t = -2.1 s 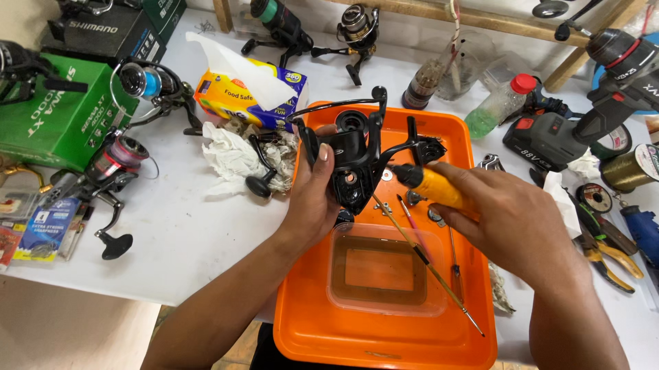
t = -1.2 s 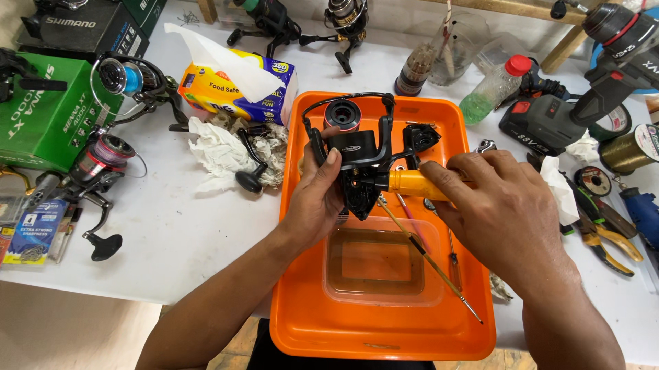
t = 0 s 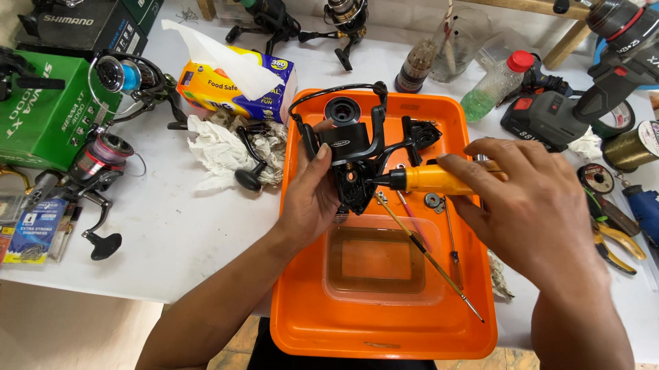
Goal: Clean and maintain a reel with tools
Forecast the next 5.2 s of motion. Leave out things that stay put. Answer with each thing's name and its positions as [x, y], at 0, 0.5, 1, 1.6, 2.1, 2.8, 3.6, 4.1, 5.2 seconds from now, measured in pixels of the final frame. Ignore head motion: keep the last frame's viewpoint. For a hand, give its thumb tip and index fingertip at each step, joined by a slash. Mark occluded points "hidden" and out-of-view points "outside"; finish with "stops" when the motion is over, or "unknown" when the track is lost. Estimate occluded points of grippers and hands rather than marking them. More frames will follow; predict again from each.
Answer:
black spinning reel body: [353, 160] [357, 165] [351, 159] [317, 140] [321, 145] [314, 145] [336, 158] [346, 172] [365, 185]
orange oil bottle with black nozzle: [438, 179] [429, 175] [442, 171] [408, 44] [375, 51] [373, 56] stops
long wooden paintbrush: [430, 258] [430, 258] [430, 258] [430, 258] [430, 258] [430, 258] [531, 234] [506, 229] [527, 216]
left hand: [325, 152]/[331, 129] [333, 156]/[334, 127] [324, 151]/[330, 129] [281, 133]/[297, 108] [288, 138]/[301, 113] [283, 132]/[295, 111] [308, 149]/[324, 129] [325, 161]/[340, 136] [341, 173]/[359, 153]
right hand: [461, 200]/[449, 164] [442, 197]/[436, 161] [458, 191]/[450, 154] [400, 61]/[407, 37] [369, 66]/[383, 52] [439, 225]/[411, 222] [598, 255]/[569, 236] [502, 227]/[504, 210] [457, 213]/[466, 216]

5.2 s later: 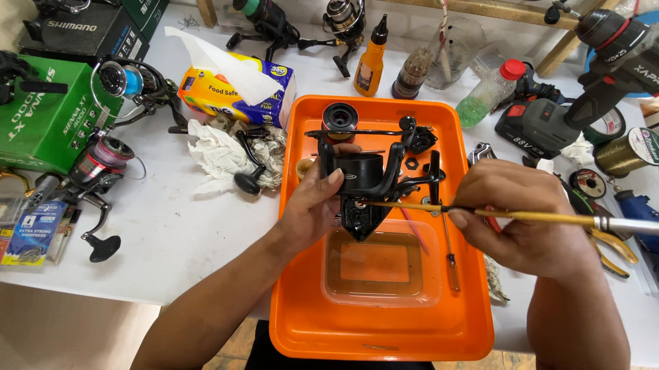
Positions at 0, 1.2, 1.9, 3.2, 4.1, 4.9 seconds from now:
black spinning reel body: [362, 188] [369, 198] [373, 203] [375, 205] [373, 202] [372, 197]
long wooden paintbrush: [515, 215] [518, 209] [521, 221] [525, 215] [526, 199] [518, 190]
left hand: [339, 177]/[356, 157] [350, 184]/[367, 168] [352, 197]/[369, 172] [352, 193]/[369, 177] [349, 189]/[368, 172] [346, 187]/[363, 167]
right hand: [451, 214]/[460, 218] [454, 208]/[495, 223] [456, 215]/[492, 232] [467, 216]/[488, 220] [486, 197]/[523, 224] [486, 192]/[489, 201]

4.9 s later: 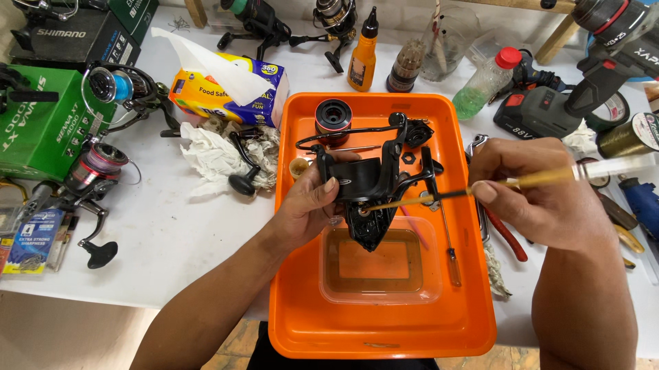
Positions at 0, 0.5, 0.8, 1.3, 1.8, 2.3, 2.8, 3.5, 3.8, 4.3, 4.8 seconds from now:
black spinning reel body: [364, 195] [363, 191] [362, 190] [357, 186] [356, 185] [349, 175] stops
long wooden paintbrush: [511, 184] [510, 173] [507, 167] [488, 180] [482, 178] [471, 163] [478, 165] [472, 160] [473, 162] [476, 167] [478, 166]
left hand: [337, 187]/[355, 165] [333, 184]/[353, 160] [334, 184]/[352, 158] [329, 181]/[348, 156] [329, 183]/[348, 156] [320, 172]/[336, 147] [324, 176]/[341, 150] [324, 175]/[340, 149] [325, 179]/[340, 149] [323, 178]/[342, 151] [319, 175]/[339, 147]
right hand: [478, 188]/[483, 197] [473, 173]/[496, 194] [480, 162]/[500, 197] [461, 196]/[470, 192] [462, 171]/[489, 197] [447, 174]/[453, 176] [446, 162]/[481, 190] [432, 179]/[442, 181] [433, 169]/[459, 183] [438, 182]/[449, 188] [379, 216]/[377, 165]

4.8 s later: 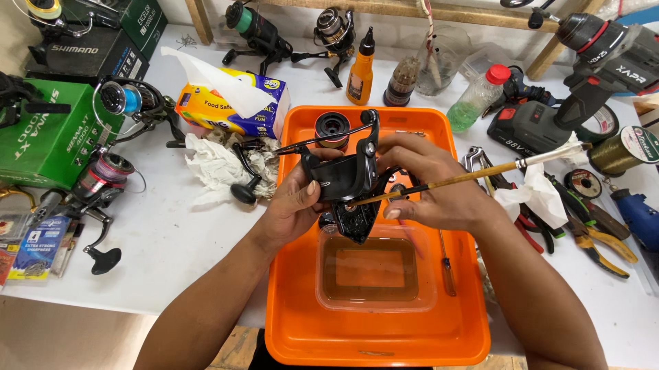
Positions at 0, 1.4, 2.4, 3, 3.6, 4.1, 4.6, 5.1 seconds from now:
long wooden paintbrush: [468, 176] [441, 192] [470, 216] [467, 212] [462, 208] [459, 205] [453, 201] [446, 151]
left hand: [318, 184]/[337, 157] [340, 195]/[338, 153] [344, 200]/[339, 155] [343, 199]/[342, 159] [348, 199]/[343, 161] [347, 201]/[343, 167] [346, 199]/[343, 171] [336, 193]/[338, 158]
right hand: [374, 223]/[373, 175] [375, 231]/[387, 167] [425, 212]/[461, 223] [426, 210]/[467, 221] [416, 211]/[462, 218] [418, 206]/[427, 213] [407, 208]/[439, 214] [416, 107]/[416, 96]

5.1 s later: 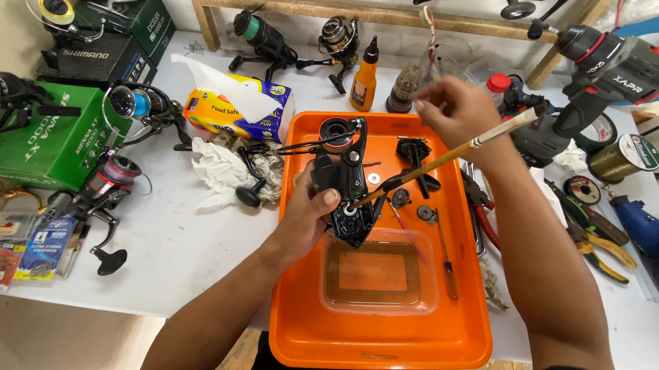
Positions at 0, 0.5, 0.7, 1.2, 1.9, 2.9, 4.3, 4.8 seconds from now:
black spinning reel body: [345, 190] [334, 184] [336, 183] [339, 180] [340, 183] [340, 185] [330, 181] [318, 171]
orange oil bottle with black nozzle: [364, 81] [359, 77] [358, 76] [505, 99] [390, 227] [387, 228] [485, 103] [381, 80]
long wooden paintbrush: [449, 156] [443, 141] [447, 142] [415, 105] [440, 126] [444, 129] [371, 102] [355, 93]
left hand: [341, 196]/[342, 163] [327, 193]/[329, 157] [329, 194]/[329, 157] [329, 180]/[334, 176] [352, 193]/[327, 171] [355, 194]/[326, 171] [310, 181]/[339, 166] [298, 176]/[309, 151]
right hand: [419, 114]/[419, 103] [359, 89]/[371, 82] [360, 85]/[364, 80] [495, 119]/[510, 107] [398, 255]/[415, 238] [391, 258]/[417, 243] [474, 116]/[482, 112] [370, 95]/[376, 90]

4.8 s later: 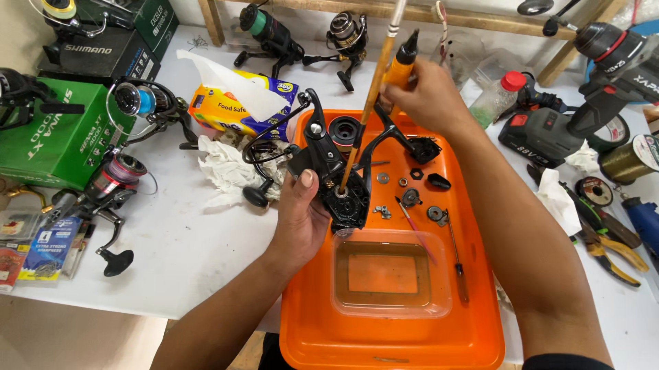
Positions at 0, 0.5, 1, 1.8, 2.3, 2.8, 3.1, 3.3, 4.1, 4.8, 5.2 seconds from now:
black spinning reel body: [332, 173] [345, 180] [365, 193] [379, 213] [381, 218] stops
orange oil bottle with black nozzle: [396, 78] [390, 117] [393, 122] stops
long wooden paintbrush: [372, 92] [414, 99] [465, 143] [494, 184] [504, 207] [505, 201] [503, 201] [501, 203] [505, 202] [508, 202] [510, 201]
left hand: [312, 179]/[321, 152] [334, 179]/[337, 162] [359, 197]/[357, 180] [375, 206]/[376, 205] [378, 214]/[375, 202] [380, 216]/[382, 199] stops
right hand: [383, 93]/[390, 88] [383, 140]/[396, 123] [508, 209]/[470, 170] [467, 189]/[503, 208] [481, 219]/[485, 220] [479, 217]/[506, 221] [478, 214]/[496, 219] [479, 213]/[476, 215] [483, 215]/[484, 216] [490, 218]/[484, 213] [485, 207]/[522, 216]

